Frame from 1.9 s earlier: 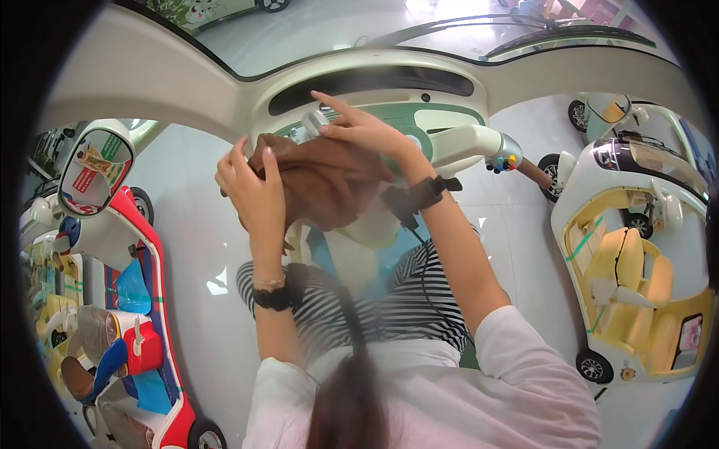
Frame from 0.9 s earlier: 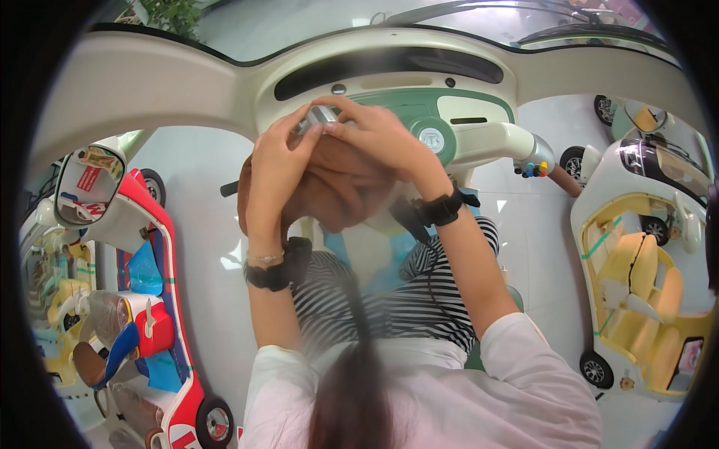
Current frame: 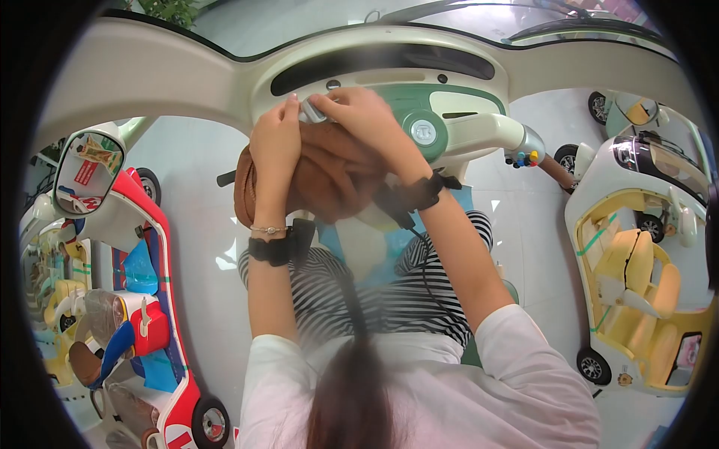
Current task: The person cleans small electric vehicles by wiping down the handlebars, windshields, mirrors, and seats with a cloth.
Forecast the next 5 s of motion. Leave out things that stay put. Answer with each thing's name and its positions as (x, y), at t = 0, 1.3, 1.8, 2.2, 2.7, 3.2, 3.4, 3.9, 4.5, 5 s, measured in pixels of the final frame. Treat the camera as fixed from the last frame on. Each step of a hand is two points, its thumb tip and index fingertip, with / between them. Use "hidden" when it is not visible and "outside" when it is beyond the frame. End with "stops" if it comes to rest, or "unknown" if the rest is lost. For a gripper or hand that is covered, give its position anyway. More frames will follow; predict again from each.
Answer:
brown cleaning cloth: (321, 174) (325, 236) (378, 226) (337, 138) (338, 160) (344, 205) (375, 233) (413, 187) (401, 194) (406, 216)
left hand: (291, 96)/(297, 110) (308, 220)/(321, 241) (312, 267)/(321, 271) (330, 250)/(293, 231) (315, 261)/(293, 253) (317, 280)/(309, 269) (331, 276)/(326, 269) (390, 221)/(380, 212) (373, 237)/(369, 221) (349, 260)/(347, 243)
right hand: (314, 99)/(325, 111) (355, 216)/(329, 227) (429, 175)/(426, 164) (245, 142)/(257, 123) (270, 178)/(268, 157) (352, 190)/(348, 157) (406, 204)/(411, 205) (411, 96)/(420, 86) (397, 112)/(399, 104) (441, 180)/(446, 173)

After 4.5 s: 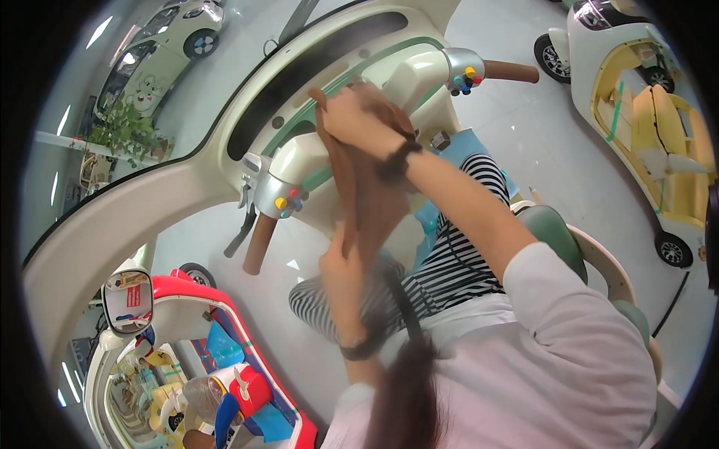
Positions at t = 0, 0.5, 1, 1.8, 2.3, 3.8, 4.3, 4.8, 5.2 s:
brown cleaning cloth: (365, 185) (379, 203) (458, 71) (440, 80) (425, 76) (473, 52) (437, 71) stops
left hand: (354, 237)/(348, 225) (349, 265)/(343, 252) (306, 126)/(295, 83) (386, 53)/(393, 59) (389, 85)/(376, 74) (348, 54)/(333, 18) (411, 47)/(399, 44) (410, 49)/(396, 48) (404, 53)/(391, 53)
right hand: (323, 118)/(323, 108) (390, 152)/(396, 142) (565, 17)/(534, 0) (439, 37)/(443, 39) (443, 54)/(446, 43) (528, 24)/(524, 12) (443, 81)/(444, 42) (461, 90)/(445, 42) (464, 92)/(448, 44)

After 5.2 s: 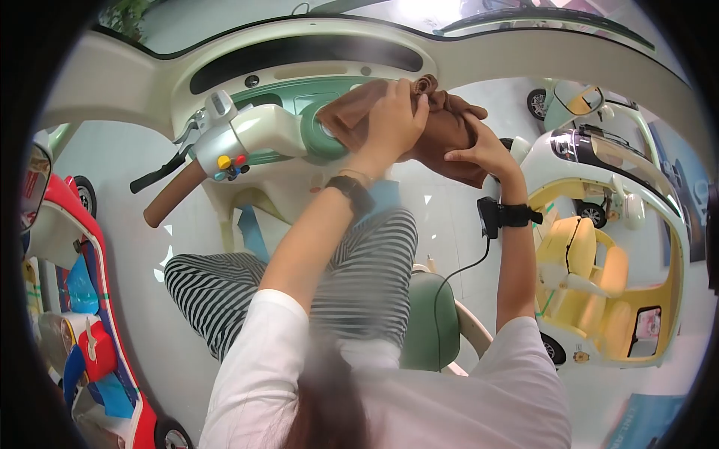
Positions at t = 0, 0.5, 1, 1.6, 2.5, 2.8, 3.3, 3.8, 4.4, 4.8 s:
brown cleaning cloth: (433, 131) (432, 130) (434, 130) (426, 127) (204, 148) (207, 145) (204, 151) (207, 154) (264, 176) (467, 149)
left hand: (425, 98)/(412, 90) (424, 98)/(411, 91) (424, 98)/(411, 92) (392, 121)/(377, 119) (170, 144)/(155, 142) (171, 147)/(155, 144) (171, 150)/(154, 147) (172, 151)/(155, 148) (223, 187)/(204, 171) (435, 159)/(460, 130)
right hand: (445, 157)/(455, 112) (430, 149)/(452, 107) (436, 153)/(451, 111) (426, 149)/(458, 117) (206, 191)/(190, 124) (217, 185)/(203, 104) (237, 177)/(205, 111) (235, 180)/(207, 113) (290, 210)/(289, 174) (478, 145)/(503, 132)

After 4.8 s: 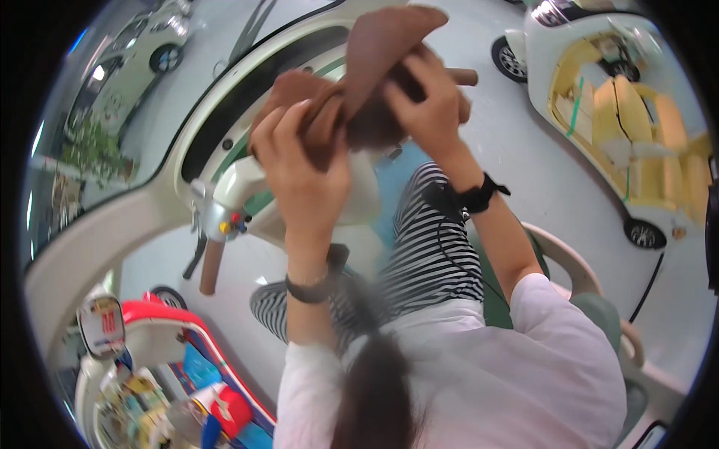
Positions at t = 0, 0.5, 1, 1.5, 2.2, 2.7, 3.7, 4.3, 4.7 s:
brown cleaning cloth: (359, 99) (312, 167) (293, 221) (192, 298) (225, 289) (216, 285) (208, 282) (212, 287) (211, 288)
left hand: (332, 132)/(311, 101) (310, 211)/(297, 219) (279, 257)/(266, 271) (159, 318)/(169, 311) (193, 275)/(192, 278) (195, 265)/(189, 267) (209, 278)/(196, 263) (212, 280)/(198, 273) (212, 278)/(198, 274)
right hand: (384, 80)/(394, 51) (276, 143)/(272, 123) (323, 178)/(319, 154) (184, 252)/(169, 252) (227, 271)/(222, 277) (219, 259)/(214, 265) (188, 265)/(188, 267) (189, 264)/(191, 265) (191, 270)/(192, 265)

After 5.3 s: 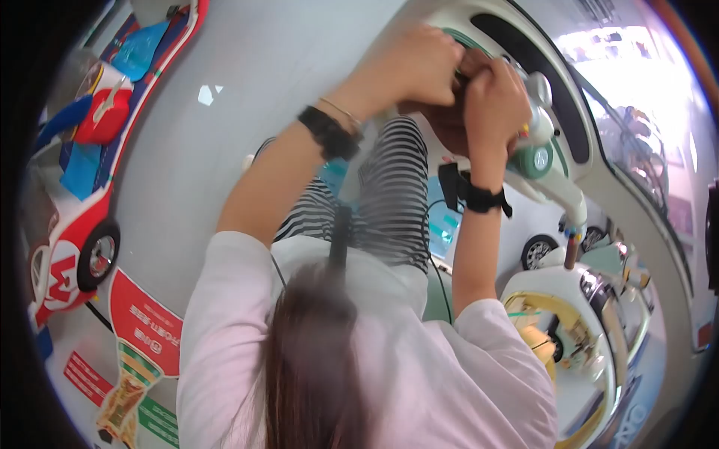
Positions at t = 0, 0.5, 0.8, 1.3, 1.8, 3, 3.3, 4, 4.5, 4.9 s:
brown cleaning cloth: (452, 110) (422, 88) (359, 5) hidden hidden hidden hidden hidden hidden hidden
left hand: (448, 84)/(448, 61) (448, 71)/(453, 7) (381, 73)/(387, 53) unknown
right hand: (487, 70)/(480, 64) (464, 36)/(454, 34) outside unknown

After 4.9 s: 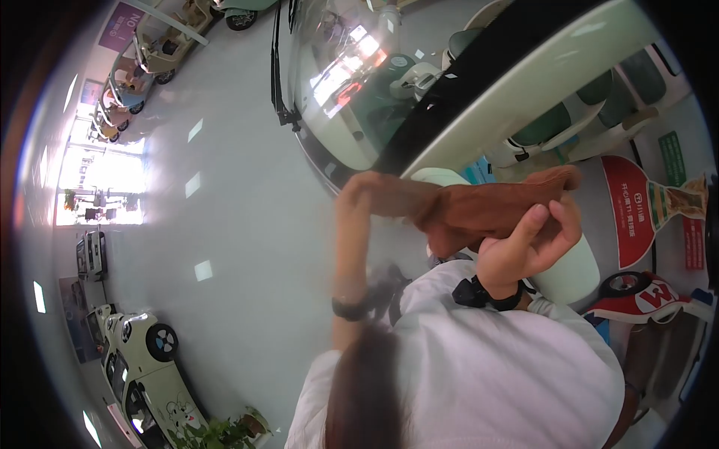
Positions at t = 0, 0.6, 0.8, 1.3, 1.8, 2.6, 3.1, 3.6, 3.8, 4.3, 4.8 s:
brown cleaning cloth: (472, 210) (302, 173) (281, 185) (257, 186) (238, 132) (215, 56) (217, 29) outside outside outside outside
left hand: (367, 191)/(379, 183) (271, 194)/(280, 194) (247, 208)/(260, 204) (232, 192)/(235, 188) (213, 130)/(215, 131) (194, 57)/(197, 55) (203, 26)/(204, 25) outside outside outside outside
right hand: (534, 206)/(546, 197) (327, 119)/(316, 114) (315, 147)/(305, 143) (279, 166)/(278, 165) (259, 120)/(259, 119) (242, 52)/(241, 52) (242, 28)/(242, 27) outside outside outside outside

